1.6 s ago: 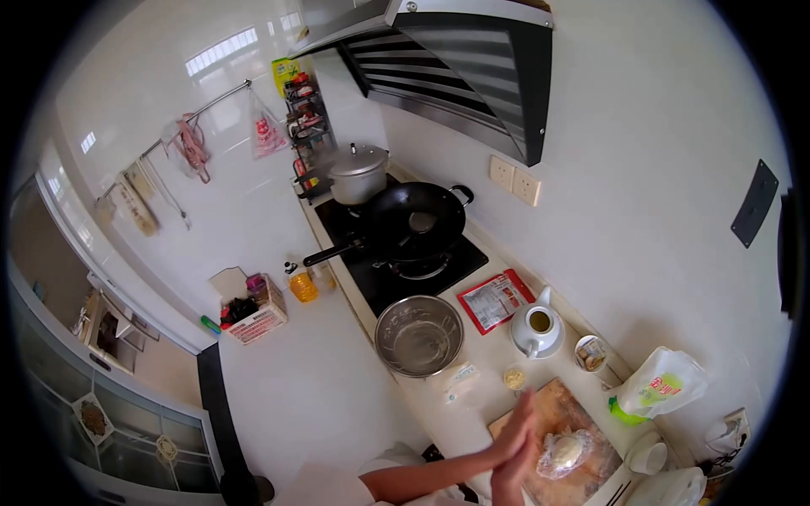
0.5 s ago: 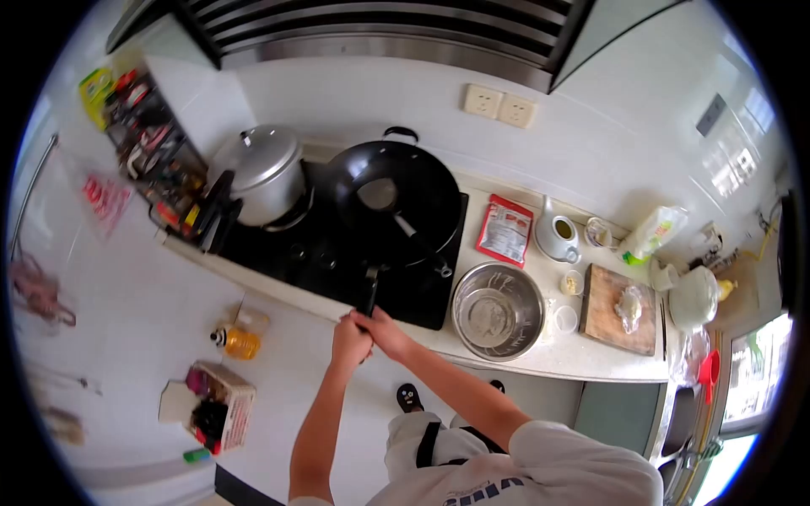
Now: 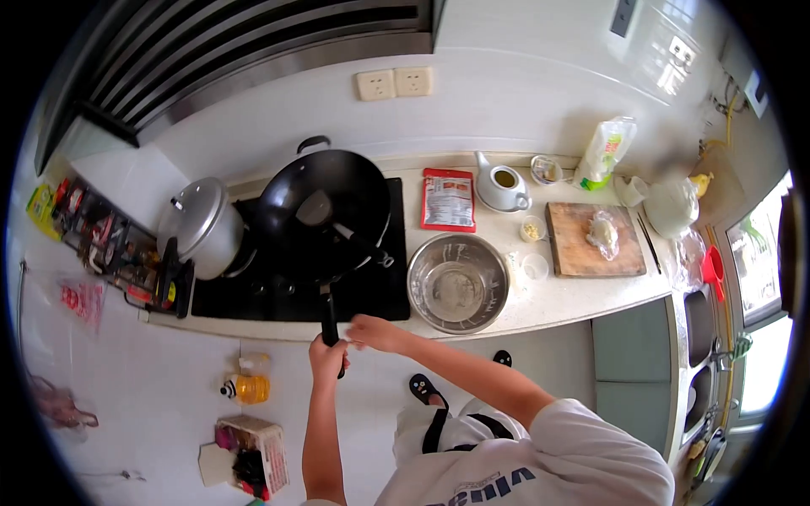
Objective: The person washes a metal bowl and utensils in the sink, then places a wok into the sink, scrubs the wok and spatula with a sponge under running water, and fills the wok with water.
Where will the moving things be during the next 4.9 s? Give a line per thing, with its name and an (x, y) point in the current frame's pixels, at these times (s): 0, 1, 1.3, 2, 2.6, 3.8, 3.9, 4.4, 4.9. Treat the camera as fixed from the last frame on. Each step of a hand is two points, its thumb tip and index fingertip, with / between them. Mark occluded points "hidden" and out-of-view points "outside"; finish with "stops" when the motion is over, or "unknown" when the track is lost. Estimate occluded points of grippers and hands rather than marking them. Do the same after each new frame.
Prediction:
large stainless steel bowl: (457, 283) (633, 312) (681, 341) (707, 336) (712, 344) (701, 339) (701, 341) (700, 341) (693, 339)
left hand: (343, 341)/(341, 344) (621, 338)/(603, 337) (686, 340)/(681, 344) (707, 328)/(705, 332) (711, 343)/(710, 346) (700, 334)/(698, 336) (700, 335)/(697, 337) (700, 333)/(695, 335) (692, 331)/(686, 332)
right hand: (348, 333)/(356, 339) (669, 355)/(662, 359) (688, 382)/(682, 385) (718, 375)/(724, 367) (715, 377)/(725, 369) (671, 397)/(668, 402) (671, 399)/(669, 403) stops

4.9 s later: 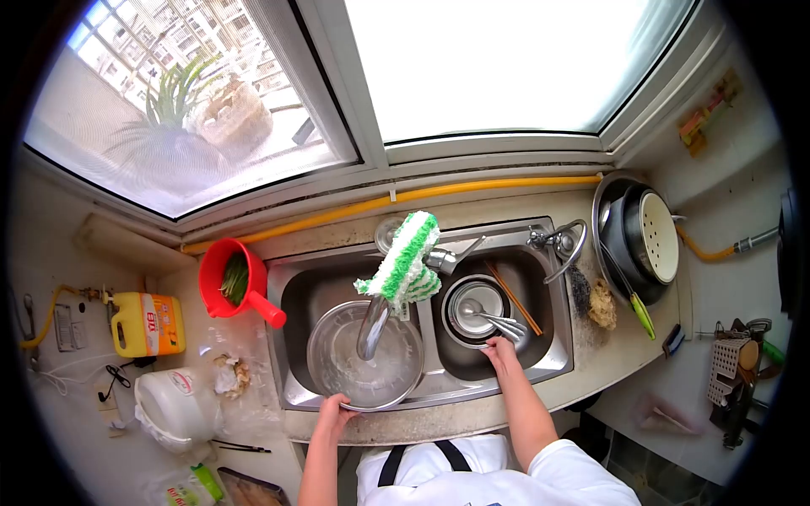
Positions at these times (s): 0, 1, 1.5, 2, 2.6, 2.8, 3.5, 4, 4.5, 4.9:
large stainless steel bowl: (364, 355) (366, 337) stops
stack of small bowls with spoons: (477, 310) (473, 310) (486, 322) (493, 345) (359, 349) (361, 339) (367, 335) stops
curved chrome faucet spout: (373, 324) (373, 324) (373, 324) (373, 324) (373, 324) (373, 324) (373, 324) (364, 307) (343, 309) (345, 306)
left hand: (345, 398)/(349, 391) (466, 336)/(440, 337) (471, 336)/(452, 336) (469, 368)/(446, 373) (334, 359)/(319, 360) (340, 347)/(327, 349) (342, 336)/(339, 336) (318, 338)/(341, 324) (301, 389)/(298, 380) (314, 390)/(298, 372)
right hand: (486, 342)/(493, 326) (496, 287)/(500, 283) (497, 302)/(514, 299) (508, 317)/(535, 318) (362, 332)/(395, 335) (358, 321)/(390, 320) (402, 323)/(395, 330) (378, 294)/(350, 293) (368, 306)/(341, 313) (497, 304)/(482, 303)

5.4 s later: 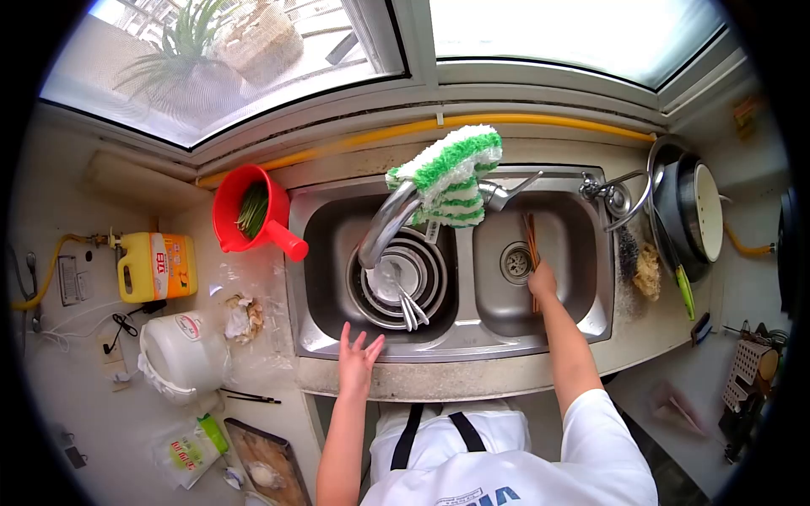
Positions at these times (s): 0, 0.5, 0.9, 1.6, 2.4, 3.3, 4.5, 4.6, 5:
large stainless steel bowl: (397, 278) (397, 278) (391, 287) (482, 320) (525, 276) (520, 276) (534, 271) stops
stack of small bowls with spoons: (396, 277) (396, 277) (390, 285) (483, 319) (529, 273) stops
curved chrome faucet spout: (389, 223) (389, 223) (389, 223) (389, 223) (389, 223) (569, 229) (590, 207) stops
left hand: (365, 346)/(347, 324) (361, 299)/(346, 296) (347, 291)/(344, 300) (421, 326)/(421, 334) (485, 286)/(483, 286) (602, 262)/(584, 239) (531, 231)/(518, 220) (533, 231)/(520, 220) (522, 233)/(509, 224)
right hand: (529, 275)/(537, 269) (460, 276)/(463, 266) (431, 262)/(432, 257) (542, 285)/(548, 296) (564, 253)/(570, 260) (571, 273)/(567, 277) (513, 228)/(512, 231) (510, 227)/(509, 230) (514, 220)/(514, 221)

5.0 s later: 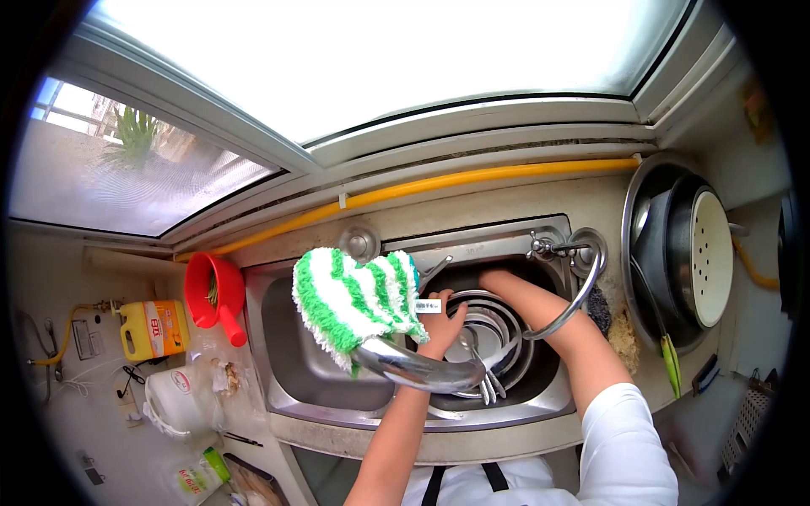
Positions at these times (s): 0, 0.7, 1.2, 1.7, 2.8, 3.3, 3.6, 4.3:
curved chrome faucet spout: (415, 368) (415, 368) (415, 368) (415, 368) (415, 368) (433, 370) (416, 348) (373, 400)
left hand: (463, 305)/(450, 294) (459, 317)/(431, 296) (459, 361)/(443, 336) (499, 327)/(499, 310) (448, 343)/(471, 316) (328, 369)/(321, 336) (410, 380)/(401, 361) (345, 421)/(348, 409)
right hand: (476, 273)/(478, 274) (515, 292)/(521, 292) (497, 349)/(498, 330) (517, 304)/(499, 295) (519, 296)/(495, 308) (496, 390)/(482, 382) (442, 397)/(451, 373) (388, 424)/(422, 422)

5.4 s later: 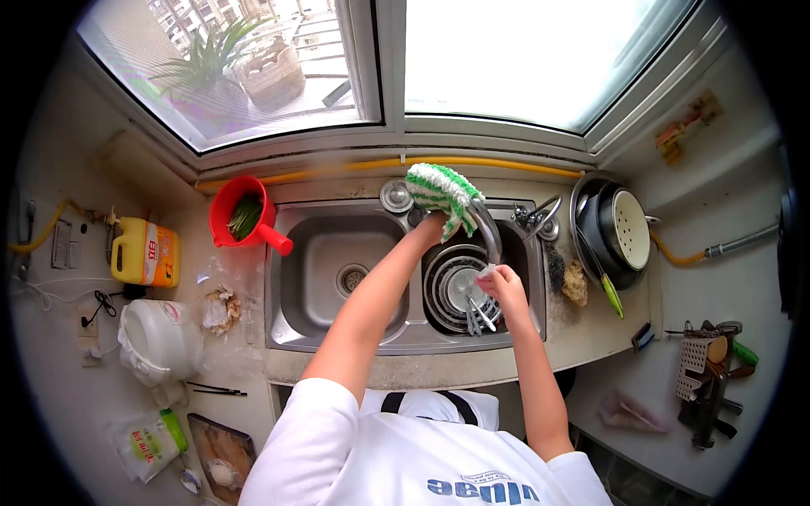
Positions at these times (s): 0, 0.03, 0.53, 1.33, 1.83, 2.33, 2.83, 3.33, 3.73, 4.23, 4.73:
grey-green cabinet door: hidden hidden hidden (317, 381) (317, 381) (317, 381) (313, 424) (309, 505) outside (352, 478) (348, 492)
left hand: (454, 224)/(448, 224) (453, 219)/(447, 220) (459, 204)/(451, 203) (515, 325)/(516, 315) outside unknown
right hand: (489, 269)/(485, 272) (490, 267)/(483, 268) (491, 241)/(477, 238) (524, 282)/(531, 264) (387, 412)/(382, 404) (328, 499)/(325, 494) (304, 497)/(302, 503) (305, 501)/outside outside (352, 483)/(357, 476) (350, 495)/(358, 491)

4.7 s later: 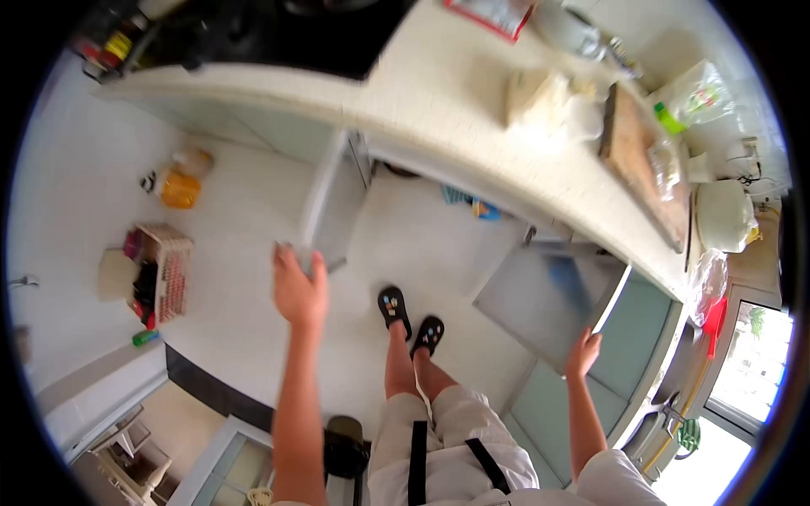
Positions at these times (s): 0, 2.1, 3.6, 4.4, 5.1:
black wok with long handle: hidden (769, 255) (695, 370) (688, 365) (688, 365)
metal spatula with black handle: hidden (756, 273) (696, 382) (701, 356) (701, 356)
red plastic scoop with green vegetables: (715, 316) (715, 316) (715, 316) (732, 308) (751, 317)
left hand: (315, 254)/(287, 246) (591, 500)/(601, 495) (673, 381)/(672, 379) (693, 297)/(690, 292) (691, 307)/(685, 306)

